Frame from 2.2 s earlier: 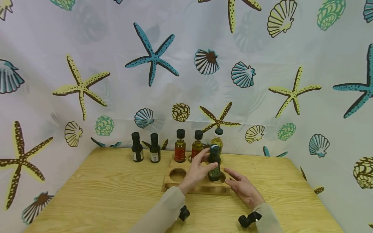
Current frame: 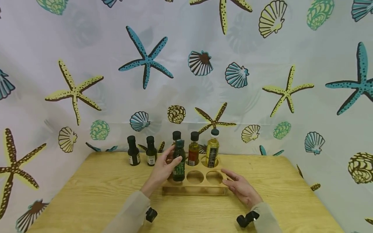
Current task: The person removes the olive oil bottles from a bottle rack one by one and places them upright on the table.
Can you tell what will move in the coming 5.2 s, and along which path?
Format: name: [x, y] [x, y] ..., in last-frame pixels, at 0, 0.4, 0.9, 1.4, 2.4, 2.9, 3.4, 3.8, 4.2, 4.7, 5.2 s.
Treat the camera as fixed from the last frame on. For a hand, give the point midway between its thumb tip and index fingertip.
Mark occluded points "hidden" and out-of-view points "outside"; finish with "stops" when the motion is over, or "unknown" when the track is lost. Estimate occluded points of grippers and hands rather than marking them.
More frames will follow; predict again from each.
dark green olive oil bottle with green label: [179, 162] [174, 161] [168, 161] [161, 160] [147, 164] [134, 164] [128, 162] [121, 160] [118, 158] [117, 155] [115, 153]
left hand: [171, 147] [166, 146] [159, 147] [153, 146] [139, 150] [127, 150] [122, 149] [116, 148] [113, 146] [112, 144] [109, 143]

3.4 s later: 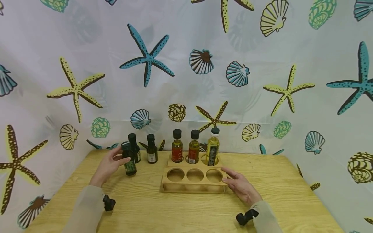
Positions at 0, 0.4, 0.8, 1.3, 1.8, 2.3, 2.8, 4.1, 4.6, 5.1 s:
dark green olive oil bottle with green label: [129, 160] [122, 158] [118, 155] [117, 153] [115, 151] stops
left hand: [123, 147] [116, 145] [114, 143] [112, 141] [110, 140] [111, 139] [110, 139] [118, 140] [127, 144] [136, 144]

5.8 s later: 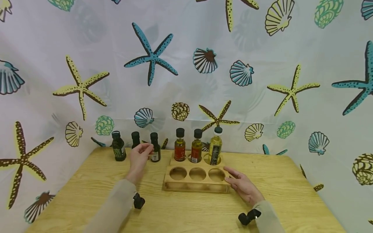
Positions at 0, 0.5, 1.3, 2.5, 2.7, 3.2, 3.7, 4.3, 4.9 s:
red-labeled oil bottle with black cap: [180, 148] [180, 148] [180, 148] [180, 148] [180, 148] [180, 148] [179, 147] [178, 142] [176, 140]
left hand: [147, 142] [157, 143] [162, 141] [172, 139] [172, 140] [172, 140] [172, 139] [172, 134] [170, 132]

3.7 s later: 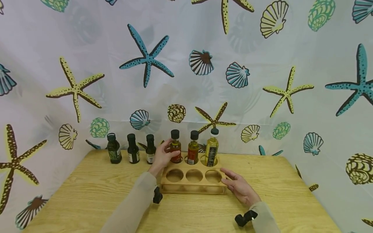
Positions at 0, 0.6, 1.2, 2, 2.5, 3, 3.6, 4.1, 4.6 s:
red-labeled oil bottle with black cap: [175, 149] [175, 144] [172, 142] [162, 148] [152, 152] [140, 156] [130, 159] [120, 162] [112, 161]
left hand: [169, 141] [168, 136] [166, 134] [157, 137] [148, 140] [138, 144] [130, 148] [120, 150] [111, 149]

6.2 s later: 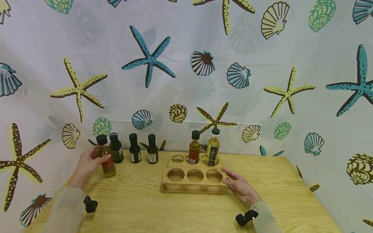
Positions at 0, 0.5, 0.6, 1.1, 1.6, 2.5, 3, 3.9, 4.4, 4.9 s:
left hand: [107, 146] [101, 143] [100, 144] [105, 143] [118, 144] [140, 145] [152, 145] [167, 144] [174, 144] [180, 142]

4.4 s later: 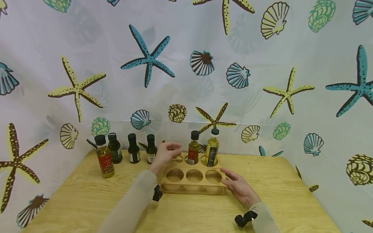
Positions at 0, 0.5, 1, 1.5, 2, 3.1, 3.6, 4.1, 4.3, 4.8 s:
red-labeled oil bottle with black cap and barcode: [194, 150] [194, 150] [194, 150] [194, 150] [193, 150] [192, 150] [192, 146] [189, 142] [189, 142] [184, 142]
left hand: [173, 144] [179, 142] [183, 142] [185, 142] [185, 142] [185, 143] [184, 138] [181, 134] [180, 134] [176, 134]

